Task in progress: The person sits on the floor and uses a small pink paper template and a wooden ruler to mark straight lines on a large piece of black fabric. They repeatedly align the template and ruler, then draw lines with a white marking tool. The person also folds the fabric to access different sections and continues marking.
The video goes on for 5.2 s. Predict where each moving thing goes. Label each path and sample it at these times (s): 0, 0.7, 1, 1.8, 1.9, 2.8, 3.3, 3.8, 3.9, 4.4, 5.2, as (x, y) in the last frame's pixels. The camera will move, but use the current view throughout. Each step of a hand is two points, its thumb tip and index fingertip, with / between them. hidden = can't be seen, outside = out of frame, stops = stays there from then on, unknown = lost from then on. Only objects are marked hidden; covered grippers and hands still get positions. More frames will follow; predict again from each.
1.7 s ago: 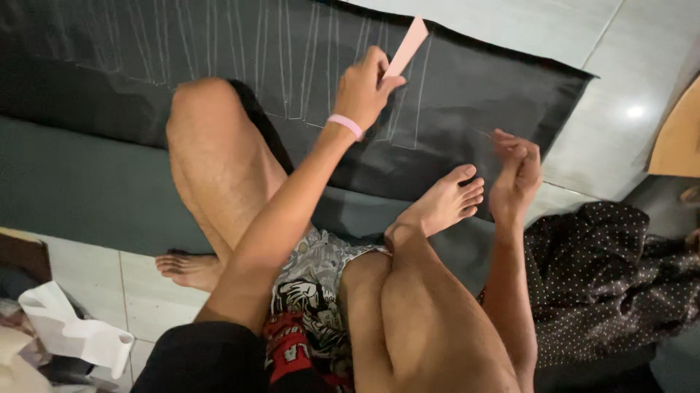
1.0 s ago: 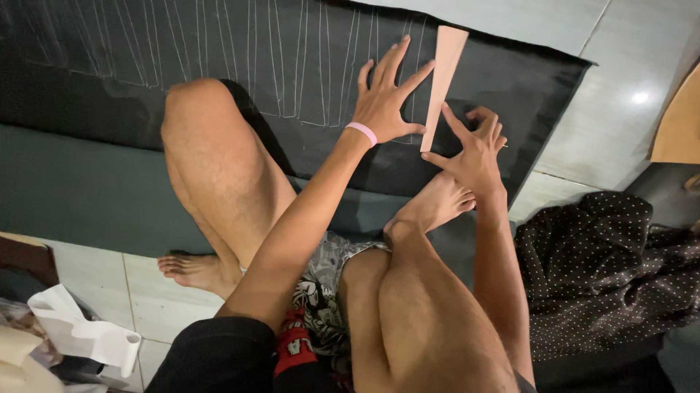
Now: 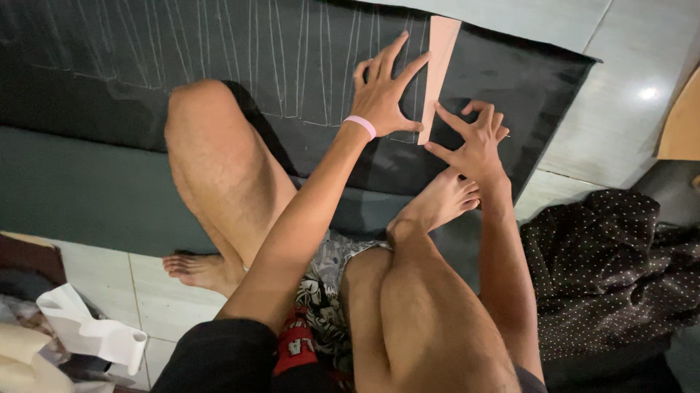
long tapered pink paper template: (437, 76) (438, 78) (441, 75) (444, 73) (443, 73) (437, 61) (443, 47) (440, 78) (440, 78) (439, 78) (435, 70)
thin white marking pen: (506, 135) (507, 137) (490, 70) hidden hidden hidden (474, 26) (431, 154) (430, 153) (437, 152) hidden
left hand: (419, 136)/(429, 54) (417, 139)/(429, 58) (442, 132)/(452, 106) (433, 180)/(449, 159) (432, 175)/(450, 153) (445, 98)/(449, 81) (441, 87)/(443, 80) (418, 126)/(425, 81) (418, 127)/(426, 81) (417, 135)/(424, 80) (100, 41)/(48, 22)
right hand: (425, 150)/(439, 109) (432, 148)/(447, 106) (490, 81)/(487, 69) (425, 134)/(422, 138) (435, 128)/(427, 133) (465, 22)/(451, 24) (500, 26)/(487, 25) (447, 163)/(439, 150) (446, 171)/(439, 163) (458, 175)/(452, 168) (455, 123)/(458, 126)

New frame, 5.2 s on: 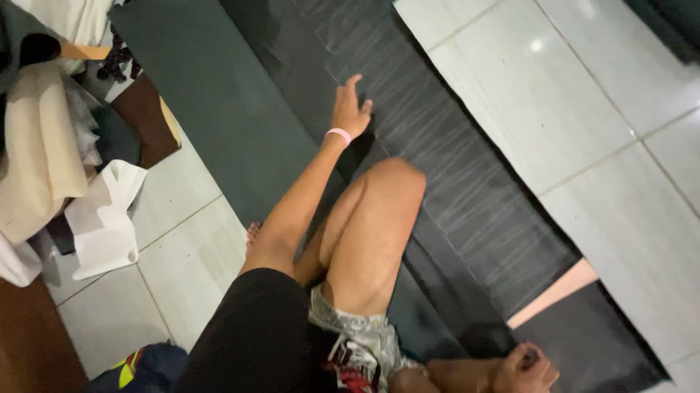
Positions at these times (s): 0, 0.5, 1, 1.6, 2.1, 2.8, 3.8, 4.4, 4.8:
long tapered pink paper template: (556, 293) (556, 293) (556, 293) (556, 293) (556, 293) (556, 293) (575, 218) (593, 138) (593, 138)
left hand: (373, 97)/(363, 69) (365, 59)/(356, 21) (398, 72)/(423, 52) (437, 129)/(458, 123) (473, 196)/(498, 194) (500, 272)/(530, 270) (446, 124)/(446, 112) (499, 90)/(486, 65) (501, 103)/(489, 80)

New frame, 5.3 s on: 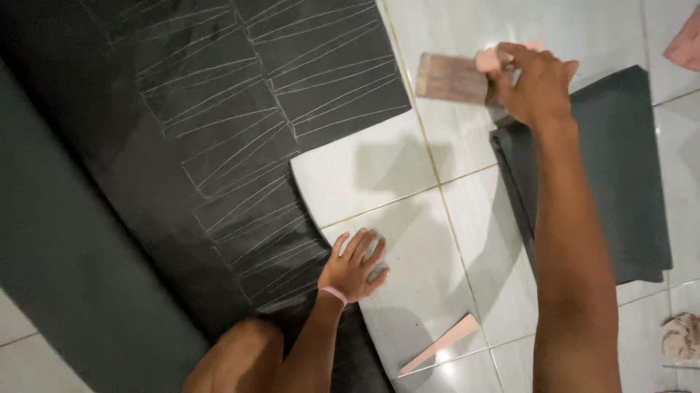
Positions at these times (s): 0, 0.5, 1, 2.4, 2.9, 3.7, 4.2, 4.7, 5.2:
rectangular wooden ruler template: (457, 80) (452, 75) (437, 101) outside outside stops
short pink paper template: (494, 58) (475, 74) (453, 91) outside outside stops
left hand: (386, 271)/(382, 240) (384, 269)/(381, 240) (384, 270)/(380, 239) outside outside outside outside stops
right hand: (493, 79)/(504, 46) (491, 80)/(501, 72) (444, 97)/(469, 76) outside outside outside stops

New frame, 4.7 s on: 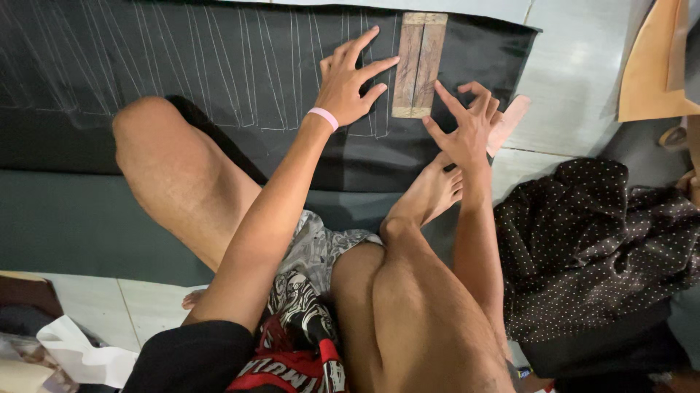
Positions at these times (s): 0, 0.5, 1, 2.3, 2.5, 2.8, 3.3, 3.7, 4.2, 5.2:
rectangular wooden ruler template: (419, 64) (421, 64) (421, 65) (423, 59) (422, 48) (427, 64) (425, 64) (423, 63) (423, 65) (463, 70)
thin white marking pen: hidden hidden hidden outside (471, 14) (446, 59) (410, 120) hidden hidden hidden
left hand: (386, 89)/(401, 61) (385, 89)/(403, 62) (396, 110)/(400, 62) (416, 98)/(438, 76) (432, 80)/(436, 62) (417, 85)/(430, 67) (400, 108)/(426, 66) (400, 108)/(406, 33) (403, 114)/(407, 35) (433, 104)/(449, 57)
right hand: (424, 121)/(437, 87) (426, 121)/(438, 86) (425, 121)/(437, 86) outside (493, 18)/(479, 14) (471, 77)/(458, 53) (434, 134)/(422, 125) (471, 71)/(460, 62) (483, 93)/(474, 78) (451, 125)/(483, 81)

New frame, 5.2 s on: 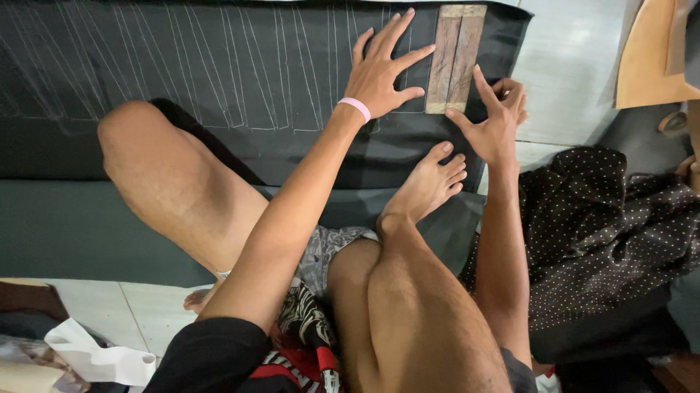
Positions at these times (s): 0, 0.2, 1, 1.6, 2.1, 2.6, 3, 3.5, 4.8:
rectangular wooden ruler template: (455, 59) (454, 58) (454, 59) (456, 59) (456, 57) (451, 52) (451, 59) (686, 204) outside
left hand: (425, 96)/(439, 47) (424, 96)/(438, 46) (425, 95)/(440, 48) (420, 91)/(438, 51) (374, 109)/(375, 93) (425, 102)/(430, 73) (417, 103)/(432, 84) (416, 104)/(424, 84) (418, 105)/(426, 84)
right hand: (444, 116)/(476, 70) (444, 114)/(475, 69) (443, 115)/(475, 69) (452, 109)/(482, 67) (446, 140)/(468, 128) (434, 117)/(480, 99) (456, 101)/(471, 95) (618, 208)/(621, 210) (683, 281)/(699, 287)

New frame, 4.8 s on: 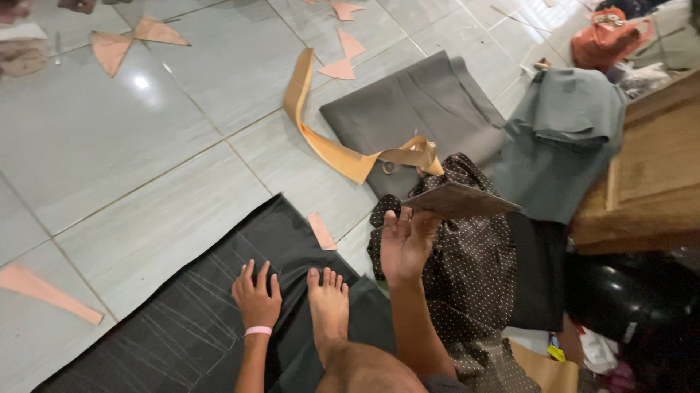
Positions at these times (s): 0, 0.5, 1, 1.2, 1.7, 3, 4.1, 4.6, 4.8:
rectangular wooden ruler template: (459, 201) (529, 194) (534, 184) (389, 183) (283, 245) (517, 211) (490, 205) (468, 193) (448, 187)
left hand: (274, 276)/(266, 263) (274, 276)/(267, 264) (273, 278)/(265, 265) (273, 277)/(265, 265) (248, 270)/(253, 258) (297, 294)/(297, 284) stops
right hand: (423, 214)/(430, 210) (470, 209)/(470, 212) (458, 209)/(466, 206) (370, 221)/(375, 218) (297, 274)/(303, 264) (459, 200)/(469, 197) (434, 209)/(437, 199) (418, 209)/(420, 203) (404, 213)/(409, 205)

